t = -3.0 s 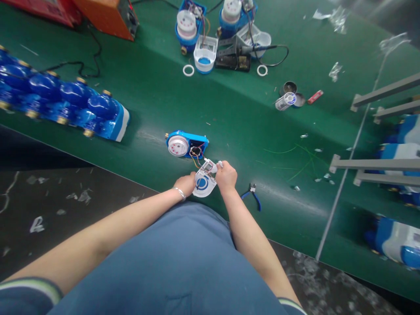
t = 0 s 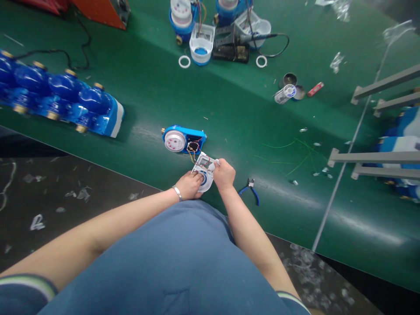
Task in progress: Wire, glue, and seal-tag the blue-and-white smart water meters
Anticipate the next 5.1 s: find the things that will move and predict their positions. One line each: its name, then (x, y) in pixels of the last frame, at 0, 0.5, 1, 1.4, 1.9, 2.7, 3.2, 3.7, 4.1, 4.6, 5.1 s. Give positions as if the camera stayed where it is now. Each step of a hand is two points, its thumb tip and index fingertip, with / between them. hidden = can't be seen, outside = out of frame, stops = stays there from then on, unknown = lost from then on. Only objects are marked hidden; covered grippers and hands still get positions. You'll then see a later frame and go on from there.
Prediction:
white glue tube: (215, 164) (213, 161) (220, 163) (216, 165) (213, 162) (214, 163) (220, 166) (226, 170) (233, 165) (226, 162) (221, 162)
wires with white connector: hidden hidden hidden hidden hidden hidden (204, 153) (205, 154) (205, 155) (204, 163) (206, 162)
left hand: (201, 192)/(203, 180) (201, 191)/(203, 179) (202, 191)/(203, 179) (201, 191)/(203, 179) (206, 177)/(206, 172) (209, 162)/(208, 165) (193, 151)/(195, 147) (199, 136)/(199, 141) (203, 150)/(198, 151) (202, 159)/(202, 161) (202, 158)/(202, 160)
right hand: (216, 163)/(216, 166) (215, 161)/(216, 164) (220, 162)/(220, 165) (217, 164)/(218, 167) (214, 162)/(216, 166) (214, 164)/(215, 169) (221, 167)/(221, 170) (228, 167)/(226, 169) (237, 161)/(236, 163) (230, 159)/(227, 160) (227, 160)/(223, 161)

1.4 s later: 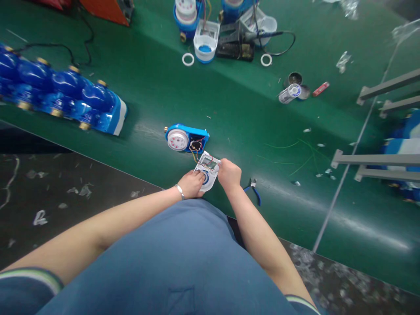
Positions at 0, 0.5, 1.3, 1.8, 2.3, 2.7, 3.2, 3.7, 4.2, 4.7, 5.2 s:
white glue tube: (219, 164) (215, 161) (216, 162) (222, 166) (229, 170) (236, 165) (229, 162) (224, 162) (223, 161) (224, 161) (220, 160)
wires with white connector: hidden hidden hidden (207, 153) (208, 153) (208, 154) (207, 162) (208, 161) stops
left hand: (203, 190)/(205, 178) (209, 177)/(209, 171) (212, 162)/(210, 164) (196, 150)/(198, 146) (203, 135)/(202, 141) (206, 150)/(201, 150) (205, 158)/(204, 160) (205, 157)/(205, 159) stops
right hand: (220, 163)/(220, 166) (217, 162)/(218, 165) (217, 163)/(218, 168) (224, 167)/(223, 170) (231, 167)/(229, 168) (240, 161)/(238, 163) (234, 158)/(230, 160) (230, 160)/(226, 160) (230, 161)/(227, 160) (229, 160)/(226, 160) (226, 159)/(224, 159)

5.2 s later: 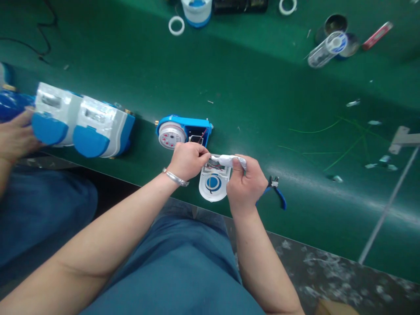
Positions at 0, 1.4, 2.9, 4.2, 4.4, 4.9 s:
white glue tube: (229, 161) (235, 158) (235, 157) (234, 156) (234, 154) (232, 151)
wires with white connector: (213, 158) (211, 155) (211, 152) (212, 147) (213, 147) (214, 144)
left hand: (209, 153)/(209, 157) (208, 151)/(205, 154) (207, 151)/(204, 155) (210, 148)/(205, 150) (210, 149)/(205, 149) (209, 143)/(206, 145)
right hand: (237, 160)/(234, 159) (242, 155)/(237, 156) (244, 155)/(238, 155) (241, 155)/(237, 154) (242, 153)/(237, 152) (240, 151)/(235, 149)

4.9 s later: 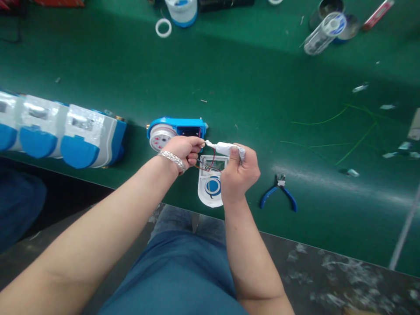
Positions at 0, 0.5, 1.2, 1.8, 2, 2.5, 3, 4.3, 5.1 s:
wires with white connector: (208, 144) (208, 142) (207, 141) (207, 141) (207, 143) (207, 154) (207, 158) (207, 160) (207, 150)
left hand: (204, 143)/(200, 145) (205, 143)/(200, 141) (205, 142)/(200, 140) (205, 142)/(200, 141) (205, 143)/(201, 147) (202, 154)/(200, 158) (200, 158)/(201, 162) (198, 161)/(201, 163) (204, 149)/(198, 153)
right hand: (236, 149)/(232, 147) (235, 147)/(230, 146) (236, 146)/(231, 145) (235, 145)/(230, 146) (240, 145)/(235, 147) (242, 148)/(238, 152) (243, 149)/(238, 153) (236, 141)/(233, 146) (238, 146)/(234, 149)

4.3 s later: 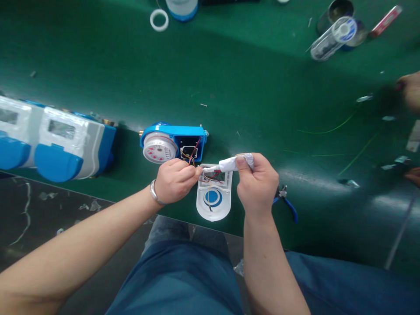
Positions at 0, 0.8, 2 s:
white glue tube: (233, 163) (234, 166) (235, 229)
wires with white connector: (207, 170) (206, 160) (209, 166)
left hand: (197, 173)/(200, 175) (205, 162)/(198, 166) (159, 159)/(168, 140)
right hand: (241, 156)/(237, 160) (243, 162)/(237, 163) (245, 226)/(241, 224)

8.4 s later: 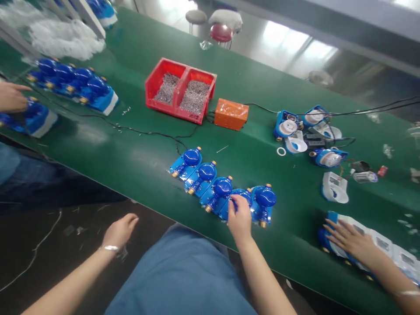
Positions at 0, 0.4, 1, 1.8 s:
assembled blue-and-white water meter: (187, 163) (187, 163) (189, 163) (174, 178)
left hand: (142, 219)/(139, 222) (129, 212)/(130, 212) (183, 177)/(184, 161) (192, 162)/(186, 162)
right hand: (232, 202)/(229, 197) (191, 196)/(192, 183) (197, 184)/(194, 179) (207, 158)/(205, 158)

